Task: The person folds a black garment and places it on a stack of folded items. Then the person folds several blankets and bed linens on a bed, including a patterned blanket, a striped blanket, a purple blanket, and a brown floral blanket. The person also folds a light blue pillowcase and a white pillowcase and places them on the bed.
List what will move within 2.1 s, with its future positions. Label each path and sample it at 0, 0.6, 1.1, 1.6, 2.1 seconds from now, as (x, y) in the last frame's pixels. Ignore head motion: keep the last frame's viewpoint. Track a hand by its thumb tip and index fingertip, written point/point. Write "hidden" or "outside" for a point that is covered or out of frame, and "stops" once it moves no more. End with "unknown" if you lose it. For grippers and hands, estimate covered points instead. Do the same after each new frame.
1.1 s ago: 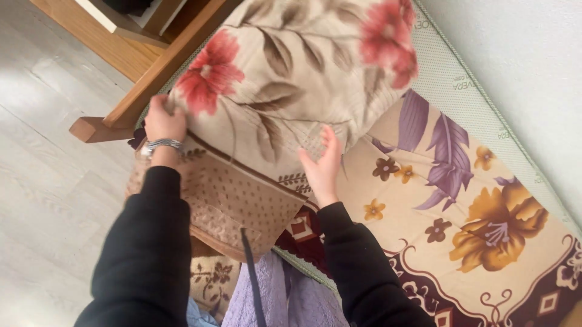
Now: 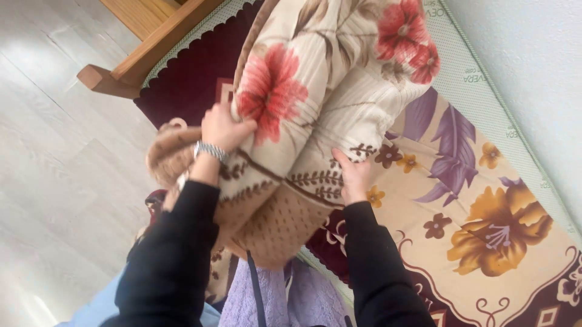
beige and brown floral blanket: (305, 123) (338, 247) (294, 313) (304, 291) (347, 290)
left hand: (257, 123)/(239, 118) (302, 286)/(290, 279) outside outside/(272, 321) (306, 320)/outside
right hand: (326, 147)/(352, 144) (372, 254)/(389, 236) (335, 299)/(357, 266) (347, 286)/(370, 262) (393, 276)/(419, 249)

